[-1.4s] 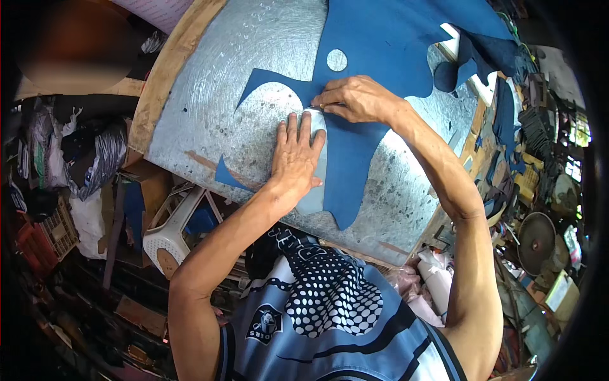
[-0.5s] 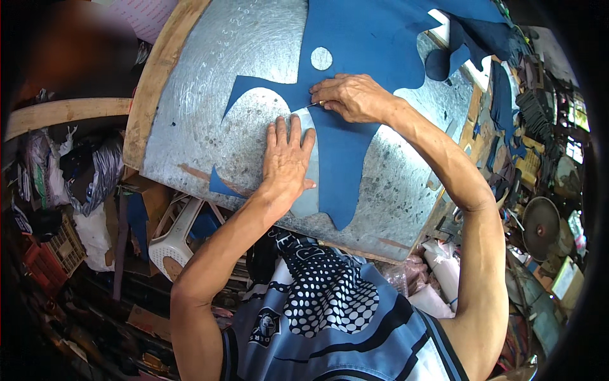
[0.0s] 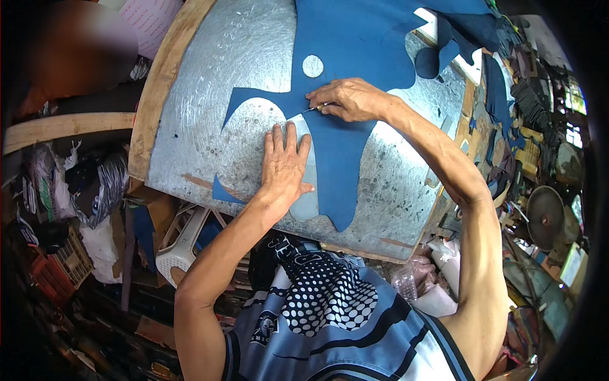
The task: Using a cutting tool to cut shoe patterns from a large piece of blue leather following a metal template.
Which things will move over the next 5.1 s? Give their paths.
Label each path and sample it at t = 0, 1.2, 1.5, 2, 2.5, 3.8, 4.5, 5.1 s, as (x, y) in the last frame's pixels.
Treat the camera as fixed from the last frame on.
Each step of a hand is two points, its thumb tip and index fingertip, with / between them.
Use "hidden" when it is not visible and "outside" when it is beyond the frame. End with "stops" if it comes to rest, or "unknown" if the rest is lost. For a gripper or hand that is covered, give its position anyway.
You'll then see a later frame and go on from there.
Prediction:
small cutting knife with yellow handle: (320, 107) (311, 128) (315, 147) (322, 235) (317, 220) (332, 230) (329, 236) (329, 247)
curved metal template with rust spot: (310, 168) (312, 168) (310, 170) (309, 166) (310, 168) (296, 181) (295, 190) (296, 194)
curved blue leather cutout: hidden hidden hidden hidden hidden (280, 133) (168, 112) (159, 121)
left hand: (309, 188)/(305, 135) (310, 184)/(302, 131) (309, 185)/(303, 133) (307, 181)/(300, 128) (299, 210)/(297, 176) (280, 156)/(283, 149) (155, 114)/(154, 100) (301, 199)/(308, 193)
right hand: (325, 111)/(313, 104) (317, 136)/(315, 123) (320, 156)/(320, 142) (318, 237)/(322, 222) (317, 236)/(317, 223) (316, 230)/(318, 220) (312, 238)/(315, 228) (309, 237)/(312, 222)

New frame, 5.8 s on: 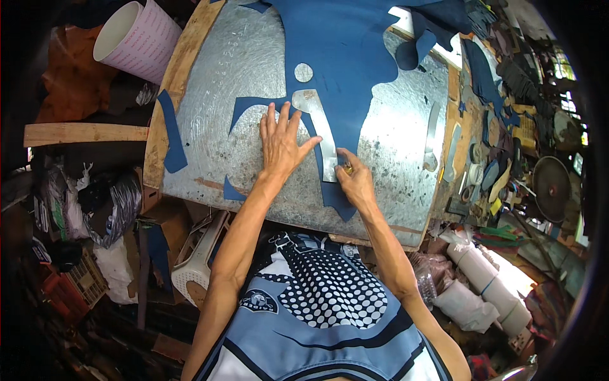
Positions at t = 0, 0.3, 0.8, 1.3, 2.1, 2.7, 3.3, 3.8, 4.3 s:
small cutting knife with yellow handle: (348, 168) (345, 168) (343, 163) (344, 170) (335, 179) (318, 152) (297, 106) stops
curved metal template with rust spot: (324, 131) (321, 131) (319, 128) (320, 126) (319, 128) (315, 123) (324, 104) (334, 129) (324, 101)
left hand: (317, 138)/(296, 111) (322, 142)/(300, 114) (316, 132)/(292, 102) (314, 128)/(293, 102) (314, 131)/(294, 103) (332, 93)/(308, 102) (354, 113)/(327, 99) (355, 117)/(338, 100) (355, 90)/(325, 84)
right hand: (339, 167)/(340, 152) (337, 166)/(337, 149) (336, 166)/(335, 148) (333, 172)/(337, 151) (321, 179)/(335, 154) (326, 161)/(322, 143) (293, 108)/(298, 98) (294, 109)/(301, 96) (296, 113)/(300, 102)

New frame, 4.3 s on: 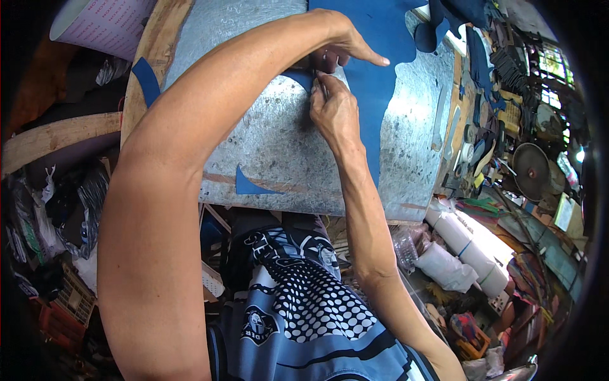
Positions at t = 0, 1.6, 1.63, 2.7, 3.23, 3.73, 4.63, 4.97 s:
small cutting knife with yellow handle: (319, 84) (333, 87) (333, 88) (343, 92) (338, 94) (342, 113) (344, 170) (356, 183)
curved metal template with rust spot: (341, 75) (345, 119) (346, 119) (343, 110) (341, 110) (339, 97) (343, 106) (344, 103)
left hand: (387, 71)/(341, 56) (377, 50)/(330, 47) (377, 50)/(331, 48) (330, 98)/(329, 61) (326, 95)/(327, 77) (323, 90)/(325, 79) (337, 126)/(326, 79) (338, 122)/(327, 78)
right hand: (319, 89)/(322, 75) (340, 92)/(330, 80) (341, 92)/(331, 81) (353, 95)/(343, 87) (349, 102)/(342, 90) (348, 123)/(345, 108) (346, 181)/(349, 164) (359, 192)/(363, 174)

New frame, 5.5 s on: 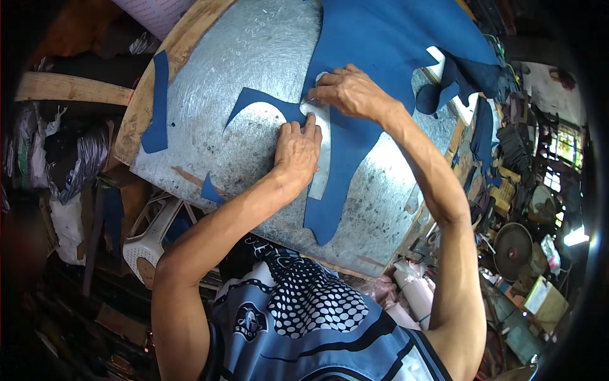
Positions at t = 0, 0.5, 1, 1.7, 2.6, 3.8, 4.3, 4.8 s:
small cutting knife with yellow handle: (312, 99) (304, 99) (304, 98) (315, 93) (324, 98) (335, 113) (329, 108) (330, 113)
right hand: (324, 100)/(313, 94) (315, 95)/(303, 93) (317, 91)/(305, 90) (329, 93)/(317, 89) (333, 102)/(323, 94) (335, 118)/(338, 107) (330, 113)/(334, 104) (333, 120)/(335, 112)

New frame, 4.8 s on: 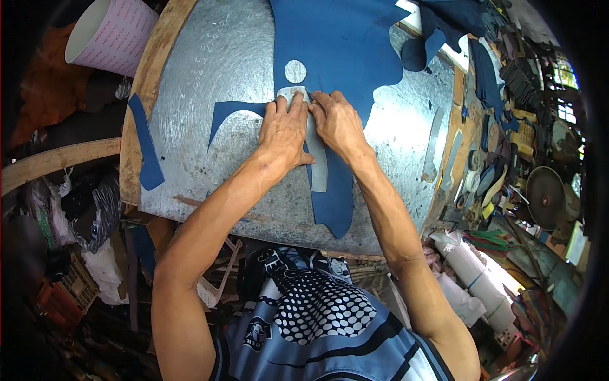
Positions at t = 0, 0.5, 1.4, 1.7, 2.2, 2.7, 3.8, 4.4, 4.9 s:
small cutting knife with yellow handle: (312, 100) (316, 114) (327, 210) (327, 213) (322, 193) (320, 190) (344, 186) (328, 158) (345, 167)
curved metal template with rust spot: (315, 140) (315, 142) (315, 139) (318, 139) (318, 135) (317, 137) (313, 135) (312, 121) (338, 126)
hook-shaped blue leather scrap: (246, 106) (246, 106) (246, 106) (246, 106) (246, 106) (246, 106) (272, 114) (243, 67) (238, 72)
left hand: (308, 161)/(300, 104) (308, 161)/(300, 104) (306, 155)/(300, 98) (309, 153)/(303, 106) (311, 173)/(312, 129) (311, 173)/(311, 128) (268, 127)/(264, 95) (211, 52)/(225, 40) (284, 137)/(293, 112)
right hand: (317, 106)/(317, 97) (319, 120)/(320, 112) (324, 210)/(330, 200) (324, 212)/(330, 204) (336, 202)/(329, 190) (332, 199)/(324, 189) (328, 193)/(335, 174) (319, 165)/(336, 151) (334, 167)/(340, 173)

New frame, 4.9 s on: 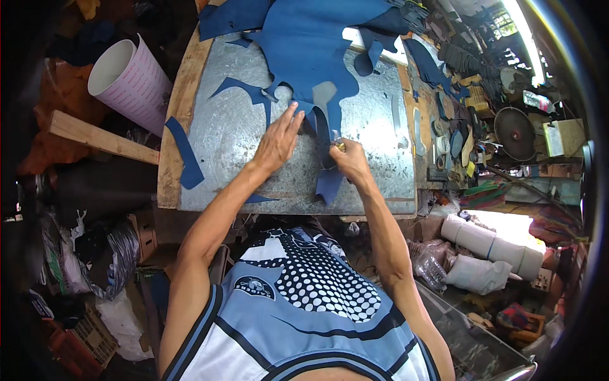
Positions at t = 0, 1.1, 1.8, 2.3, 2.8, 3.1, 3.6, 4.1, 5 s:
small cutting knife with yellow handle: (341, 146) (323, 202) (323, 231) (402, 159) (408, 144) (409, 155) (412, 175) (375, 176) (348, 187)
curved metal template with rust spot: (329, 114) (207, 141) (170, 149) stops
curved metal template with rounded end: (397, 121) (397, 121) (397, 121) (397, 121) (401, 121) (403, 131) (405, 142) (352, 141) (330, 149)
large blue leather sheet: (306, 55) (306, 55) (306, 55) (306, 55) (319, 80) (321, 81) (332, 86) (331, 92) (331, 92)
curved blue leather cutout: (322, 129) (224, 166) (178, 145) stops
left hand: (295, 132)/(301, 109) (209, 141)/(203, 128) (196, 173)/(183, 161) (225, 174)/(208, 157) (314, 122)/(302, 102) (326, 117)/(308, 93) (325, 128)/(316, 107) (352, 234)/(350, 207) (323, 160)/(312, 129)
right hand: (334, 146)/(338, 152) (317, 174)/(304, 182) (321, 207)/(314, 213) (395, 159)/(403, 159) (399, 146)/(409, 139) (404, 155)/(410, 156) (398, 169)/(400, 175) (363, 173)/(366, 166) (339, 187)/(338, 170)

